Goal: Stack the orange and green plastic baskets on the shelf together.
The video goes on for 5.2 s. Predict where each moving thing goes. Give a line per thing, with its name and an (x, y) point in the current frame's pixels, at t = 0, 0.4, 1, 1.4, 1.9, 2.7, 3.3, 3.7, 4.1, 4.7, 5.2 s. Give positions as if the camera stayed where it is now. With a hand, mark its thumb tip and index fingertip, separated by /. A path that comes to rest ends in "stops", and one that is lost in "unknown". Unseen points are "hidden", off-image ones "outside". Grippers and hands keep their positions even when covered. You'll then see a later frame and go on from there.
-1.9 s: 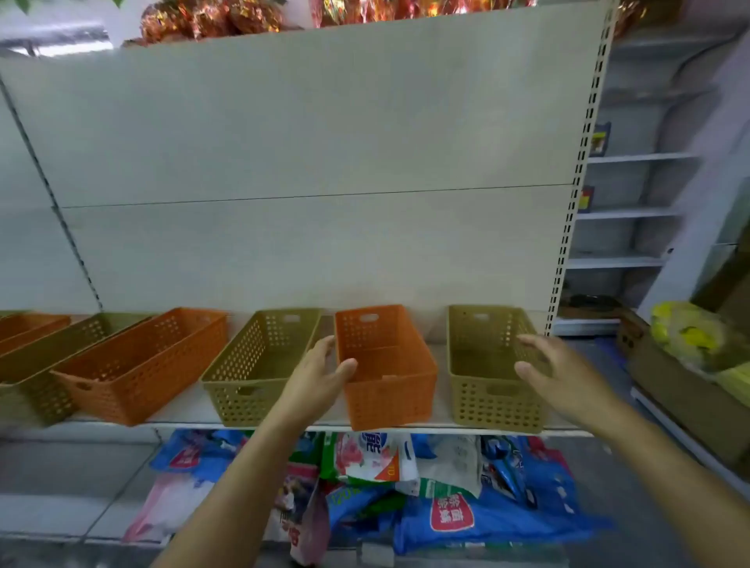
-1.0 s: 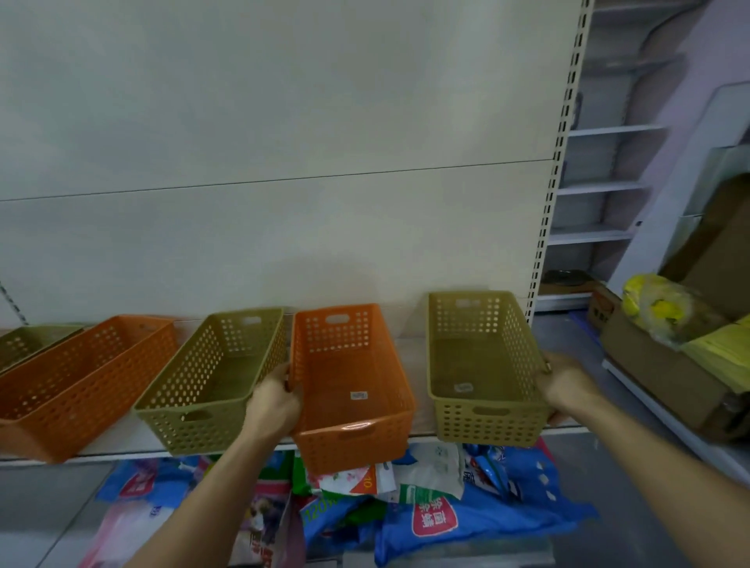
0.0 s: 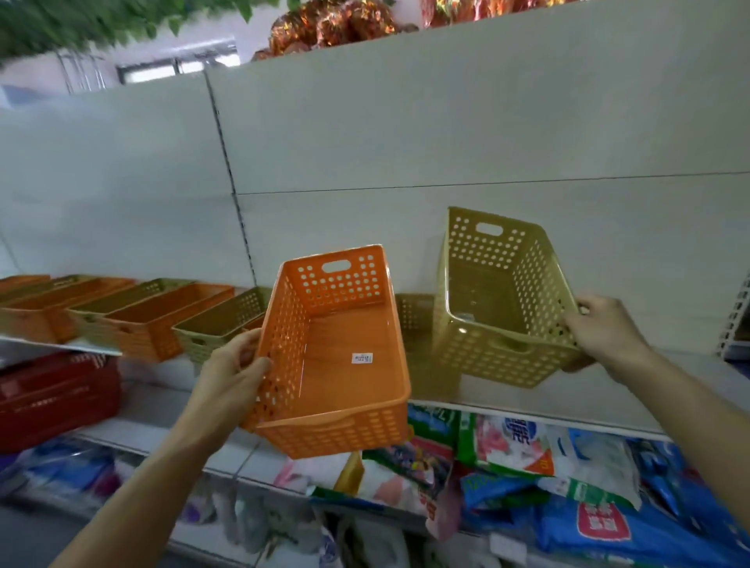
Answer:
green perforated plastic basket: (502, 299) (442, 270) (441, 327) stops
orange perforated plastic basket: (334, 351) (246, 322) (251, 275) (264, 267) (284, 311) (284, 321) stops
green perforated plastic basket: (220, 326) (220, 326) (220, 326) (220, 326) (220, 326) (220, 326) (218, 325) (196, 319) (171, 312) (315, 306) (404, 259)
orange perforated plastic basket: (162, 320) (162, 320) (162, 320) (162, 320) (162, 320) (162, 320) (176, 329) (174, 329) (151, 307) (287, 271) (326, 290)
left hand: (268, 360)/(281, 325) (183, 323)/(196, 293) (196, 271)/(200, 252) (229, 257)/(239, 245) (257, 298)/(268, 299) (142, 310)/(144, 328) (125, 317)/(132, 312) (99, 326)/(118, 319) (62, 317)/(73, 297) (190, 283)/(190, 274) (250, 290)/(259, 280)
right hand: (566, 318)/(552, 318) (469, 291)/(469, 294) (386, 278)/(395, 264) (254, 313)/(260, 310) (281, 323)/(279, 325) (209, 321)/(233, 311) (237, 329)/(244, 330) (220, 321)/(233, 317) (210, 310)/(217, 302) (362, 317)/(370, 306) (448, 272)/(455, 263)

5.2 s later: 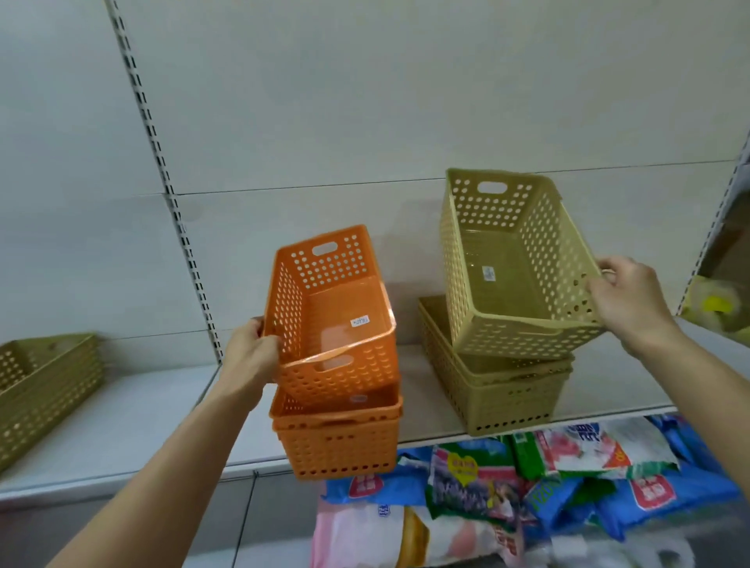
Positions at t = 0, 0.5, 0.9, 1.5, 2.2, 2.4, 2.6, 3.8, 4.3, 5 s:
green perforated plastic basket: (516, 267) (490, 306) (483, 328) (489, 337) stops
orange perforated plastic basket: (332, 316) (337, 349) (344, 357) (337, 390) stops
green perforated plastic basket: (41, 389) (41, 389) (41, 389) (41, 389) (41, 389) (41, 389) (41, 389) outside (31, 432) (341, 402)
orange perforated plastic basket: outside outside outside outside outside outside outside outside outside (147, 359)
left hand: (272, 340)/(282, 322) (287, 350)/(284, 333) (329, 388)/(307, 389) outside/(229, 520) outside outside outside outside outside outside
right hand: (591, 277)/(581, 265) (556, 301)/(542, 292) (524, 342)/(525, 323) (358, 496)/(334, 451) outside outside outside outside (8, 467)/(31, 421) (433, 463)/(409, 396)

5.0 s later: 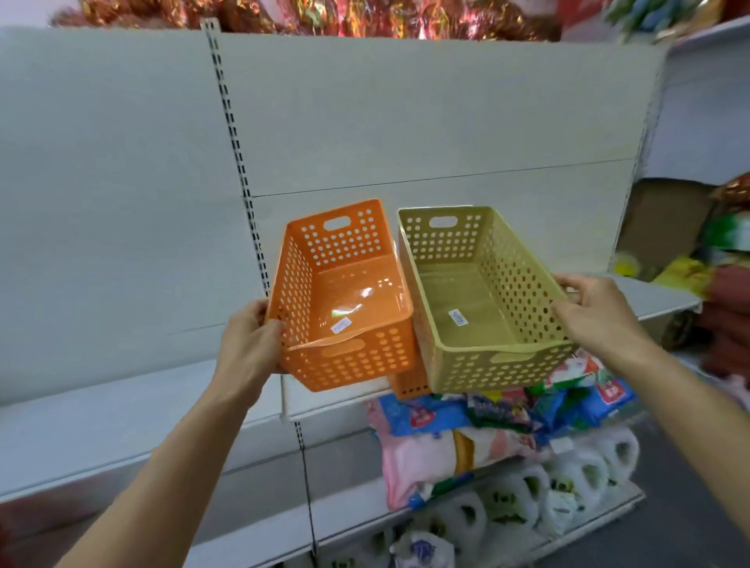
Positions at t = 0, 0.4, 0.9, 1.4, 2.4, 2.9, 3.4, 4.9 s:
green perforated plastic basket: (480, 300) (531, 246) (522, 230) (499, 271) (517, 296) stops
orange perforated plastic basket: (342, 295) (409, 250) (410, 275) (412, 291) (421, 318) stops
left hand: (277, 329)/(296, 311) (374, 273)/(380, 259) (386, 283)/(393, 272) (395, 291)/(396, 287) (354, 457)/(326, 447) outside outside outside
right hand: (556, 305)/(532, 281) (596, 250)/(579, 233) (576, 231)/(566, 220) (556, 254)/(541, 252) (400, 425)/(376, 407) (13, 565)/outside outside outside

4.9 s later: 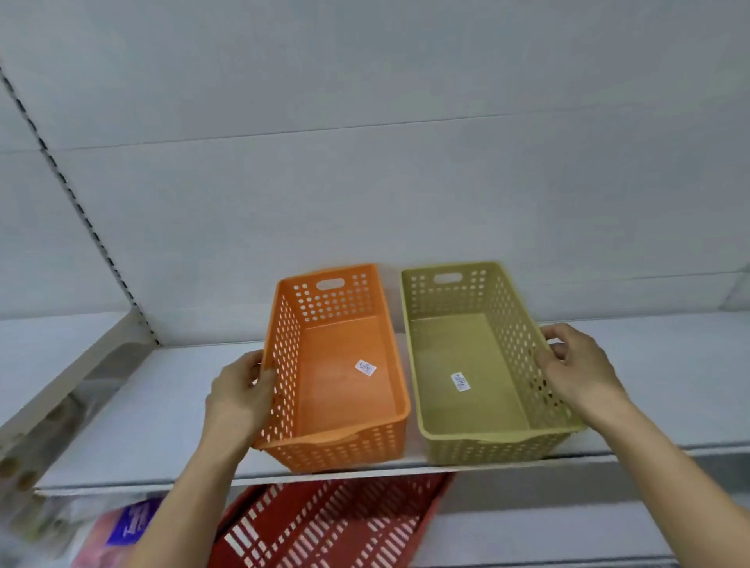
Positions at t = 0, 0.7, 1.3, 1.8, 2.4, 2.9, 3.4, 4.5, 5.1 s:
green perforated plastic basket: (483, 363) outside outside outside outside outside outside outside outside
orange perforated plastic basket: (335, 368) outside outside outside outside outside outside outside outside
left hand: (268, 363)/(277, 354) outside outside outside outside outside outside outside outside
right hand: (532, 345)/(527, 338) outside outside outside outside outside outside outside outside

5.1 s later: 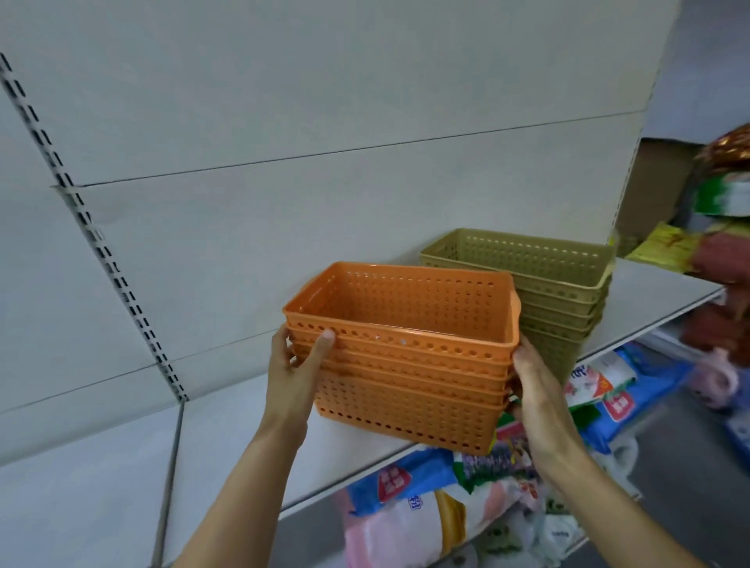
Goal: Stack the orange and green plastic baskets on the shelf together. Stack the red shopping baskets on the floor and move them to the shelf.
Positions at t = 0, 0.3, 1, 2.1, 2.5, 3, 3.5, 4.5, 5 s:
orange perforated plastic basket: (401, 350) (408, 258) (520, 179) (674, 210) (674, 210) (674, 210) (674, 210) (674, 210) hidden
orange perforated plastic basket: (401, 408) (407, 335) (511, 242) (601, 266) (601, 266) (601, 266) (601, 266) (601, 266) hidden
orange perforated plastic basket: (401, 364) (407, 280) (519, 196) (653, 227) (653, 227) (653, 227) (653, 227) (653, 227) hidden
orange perforated plastic basket: (401, 349) (408, 258) (521, 179) (678, 206) (678, 206) (678, 206) (678, 206) (678, 206) hidden
orange perforated plastic basket: (404, 307) (413, 212) (531, 132) (589, 186) (623, 173) (659, 163) outside outside hidden
left hand: (332, 329)/(306, 311) (315, 230)/(290, 213) (445, 163)/(422, 154) (647, 199)/(625, 204) (640, 203)/(605, 187) (644, 209)/(626, 179) (738, 183)/(723, 161) outside/(737, 253) outside
right hand: (516, 341)/(492, 317) (571, 256)/(522, 241) (651, 163)/(634, 134) (637, 190)/(608, 183) (650, 198)/(650, 189) (676, 208)/(691, 179) outside outside (731, 519)/(683, 501)

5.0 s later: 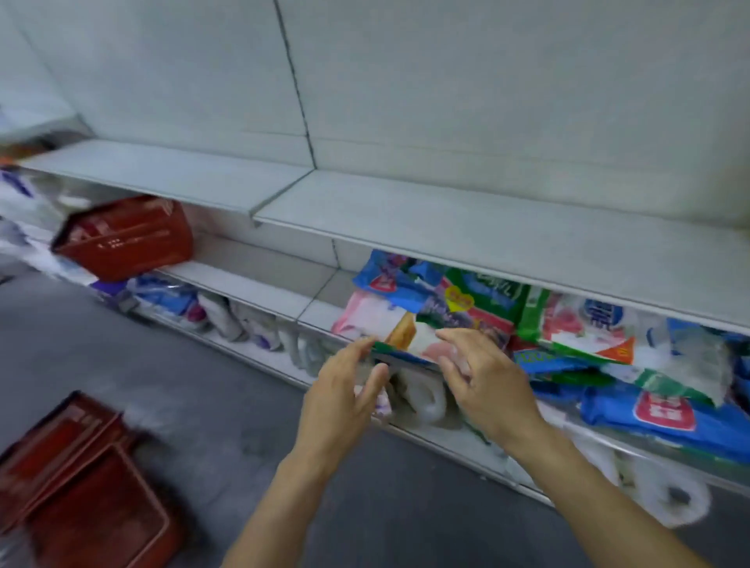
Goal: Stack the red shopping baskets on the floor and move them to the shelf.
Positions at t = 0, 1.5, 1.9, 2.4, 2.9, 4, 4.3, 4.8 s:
red shopping basket: (127, 237) (127, 237) (130, 224) (115, 249) (105, 265) (9, 383) outside (15, 439)
left hand: (385, 367)/(377, 341) (23, 244)/(25, 244) (49, 231)/(47, 233) (30, 263)/(28, 257) (7, 281)/(10, 279) outside outside outside
right hand: (441, 360)/(435, 339) (78, 244)/(79, 239) (87, 236)/(93, 234) (108, 231)/(112, 227) (126, 237)/(133, 234) (57, 313)/(57, 311) (50, 344)/(54, 339) (69, 387)/(73, 382)

